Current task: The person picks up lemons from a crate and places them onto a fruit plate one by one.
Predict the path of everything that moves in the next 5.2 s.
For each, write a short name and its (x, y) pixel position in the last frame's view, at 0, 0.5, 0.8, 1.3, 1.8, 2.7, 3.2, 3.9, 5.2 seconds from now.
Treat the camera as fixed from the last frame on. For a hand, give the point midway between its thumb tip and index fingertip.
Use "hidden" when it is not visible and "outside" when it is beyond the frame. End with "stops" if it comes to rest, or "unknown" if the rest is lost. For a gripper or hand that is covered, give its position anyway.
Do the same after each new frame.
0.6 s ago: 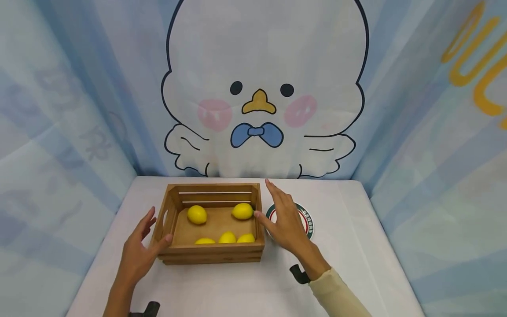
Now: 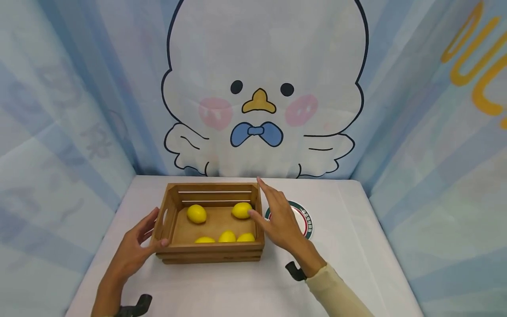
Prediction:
right hand: (254, 194) (242, 194) (234, 195) (223, 193) (205, 191) (191, 195) (191, 202) (191, 209) (189, 216)

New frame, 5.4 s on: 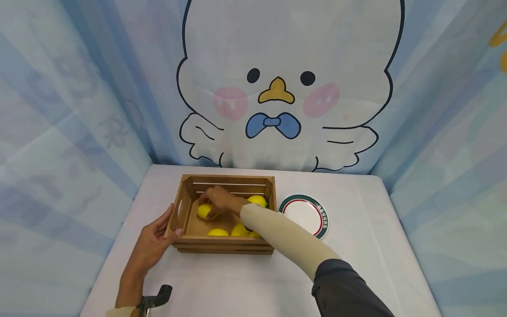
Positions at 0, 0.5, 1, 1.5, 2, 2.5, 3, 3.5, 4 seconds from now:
yellow lemon: (206, 211) (206, 215) (204, 211) (205, 201) (212, 194) (226, 187) (238, 183) (254, 180) (272, 178)
right hand: (204, 210) (205, 215) (202, 211) (204, 201) (210, 195) (224, 188) (237, 182) (253, 180) (270, 178)

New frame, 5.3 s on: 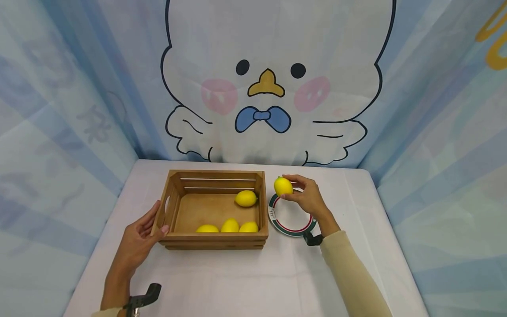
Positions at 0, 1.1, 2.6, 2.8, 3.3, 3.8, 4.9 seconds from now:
yellow lemon: (284, 187) (292, 198) (293, 198) (292, 198) stops
right hand: (283, 185) (291, 195) (296, 195) (297, 194) (299, 187) (294, 180) (280, 174)

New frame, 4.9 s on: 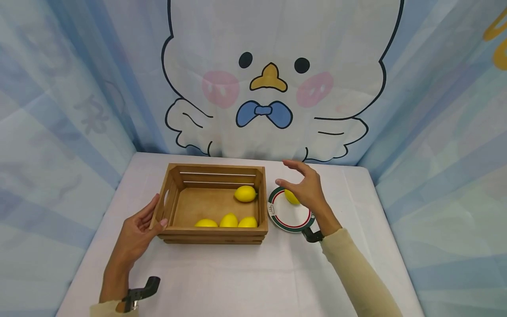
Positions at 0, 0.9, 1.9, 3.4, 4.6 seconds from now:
right hand: (281, 171) (263, 177) (248, 184) (240, 190) (238, 194)

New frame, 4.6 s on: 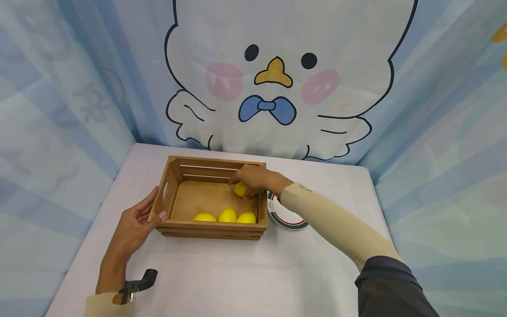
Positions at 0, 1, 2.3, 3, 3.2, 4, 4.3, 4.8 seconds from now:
yellow lemon: (242, 188) (244, 194) (241, 199) (242, 201) (241, 201) (235, 202) (231, 201) (227, 197)
right hand: (238, 190) (238, 189) (236, 197) (240, 200) (240, 201) (234, 203) (229, 202) (225, 198)

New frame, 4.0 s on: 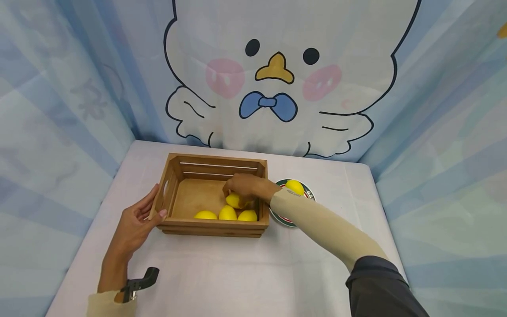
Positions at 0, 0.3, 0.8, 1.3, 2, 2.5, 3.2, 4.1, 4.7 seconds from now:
yellow lemon: (236, 200) (231, 199) (228, 195) (225, 188) (237, 175) (258, 162) (282, 159) (292, 177) (290, 188)
right hand: (234, 200) (230, 200) (226, 196) (223, 191) (235, 176) (257, 162) (281, 158) (291, 174) (289, 185)

